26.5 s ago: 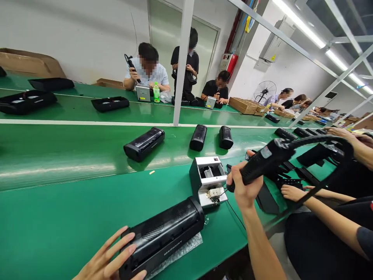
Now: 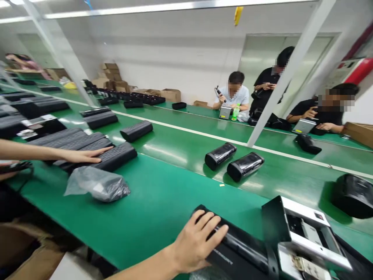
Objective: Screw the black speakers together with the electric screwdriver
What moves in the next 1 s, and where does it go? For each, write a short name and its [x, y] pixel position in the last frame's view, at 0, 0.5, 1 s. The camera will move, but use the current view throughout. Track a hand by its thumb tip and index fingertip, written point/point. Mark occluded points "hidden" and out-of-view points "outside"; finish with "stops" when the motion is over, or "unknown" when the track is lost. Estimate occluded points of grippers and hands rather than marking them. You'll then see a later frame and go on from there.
black oblong speaker: [232, 245] [240, 266] [224, 259]
left hand: [217, 257]/[225, 224] outside/[237, 244] [212, 274]/[233, 239]

